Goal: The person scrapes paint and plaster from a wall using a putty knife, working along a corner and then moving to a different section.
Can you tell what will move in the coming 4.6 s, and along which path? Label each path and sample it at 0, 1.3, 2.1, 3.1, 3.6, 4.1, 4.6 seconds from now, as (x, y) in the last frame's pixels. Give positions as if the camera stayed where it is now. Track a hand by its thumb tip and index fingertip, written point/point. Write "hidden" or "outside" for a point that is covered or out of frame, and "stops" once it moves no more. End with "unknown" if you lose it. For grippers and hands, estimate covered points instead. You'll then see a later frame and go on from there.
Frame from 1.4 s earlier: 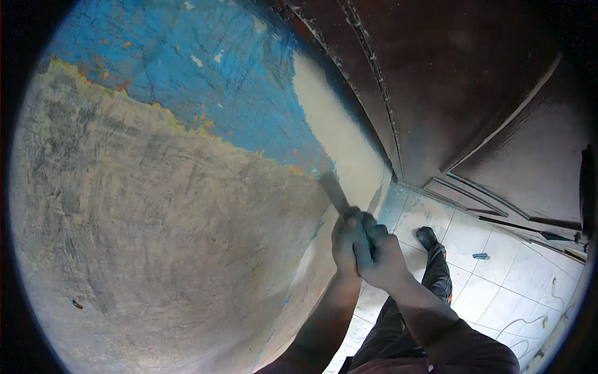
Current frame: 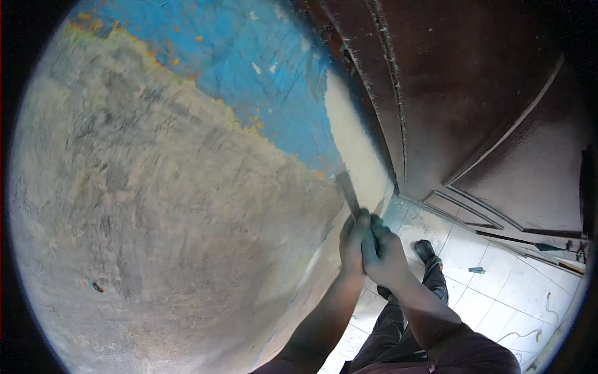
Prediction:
metal putty knife with teal handle: (355, 208) (364, 224) (362, 221) (359, 211) (373, 239) (342, 270) (269, 369)
left hand: (365, 222)/(367, 224) (373, 230)/(376, 239) (372, 226)/(378, 230) (368, 219)/(373, 222) (374, 247)/(383, 240) (344, 287)/(369, 271) outside/(293, 361)
right hand: (370, 240)/(368, 230) (373, 248)/(367, 243) (374, 244)/(366, 242) (369, 236)/(363, 236) (382, 262)/(378, 251) (352, 304)/(350, 264) outside/(272, 373)

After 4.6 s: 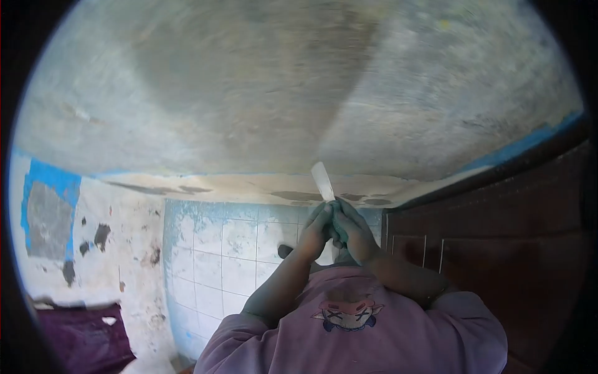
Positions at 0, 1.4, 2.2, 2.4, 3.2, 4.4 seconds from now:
metal putty knife with teal handle: (330, 197) (124, 182) (97, 178) stops
left hand: (326, 206)/(342, 210) (125, 186)/(131, 182) (96, 181)/(100, 179) stops
right hand: (338, 215)/(328, 201) (120, 187)/(123, 184) (96, 183)/(100, 178) (96, 184)/(97, 175) (94, 185)/(97, 178) (90, 188)/(96, 179)

